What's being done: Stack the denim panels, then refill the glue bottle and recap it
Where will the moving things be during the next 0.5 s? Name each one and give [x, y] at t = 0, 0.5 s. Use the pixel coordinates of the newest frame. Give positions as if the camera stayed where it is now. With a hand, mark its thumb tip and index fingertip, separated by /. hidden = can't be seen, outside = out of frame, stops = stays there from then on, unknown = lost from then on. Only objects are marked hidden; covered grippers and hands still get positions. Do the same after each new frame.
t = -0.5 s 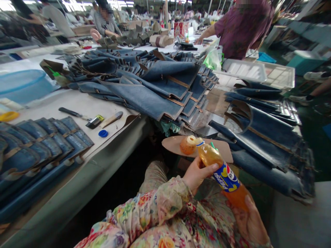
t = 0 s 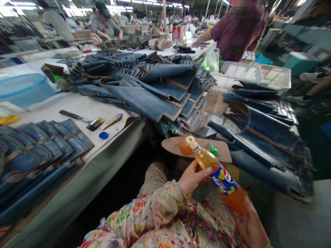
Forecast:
Pepsi bottle of amber glue: [221, 178] [191, 181]
left hand: [214, 169]/[211, 161] [183, 174]/[180, 164]

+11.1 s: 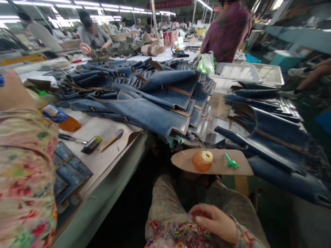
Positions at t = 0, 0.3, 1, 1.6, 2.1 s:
green nozzle cap: [231, 162] [231, 162] [237, 163] [213, 152] [212, 154]
right hand: [196, 217]/[190, 215] [244, 169]/[239, 166] [231, 166]/[228, 164] [211, 153]/[204, 151] [210, 158]/[208, 159]

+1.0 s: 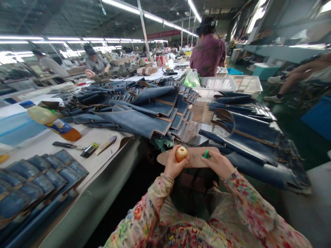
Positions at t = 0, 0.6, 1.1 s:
green nozzle cap: [206, 155] [183, 145] [182, 147]
right hand: [202, 158]/[202, 157] [181, 146]/[178, 147] [181, 150]/[181, 152]

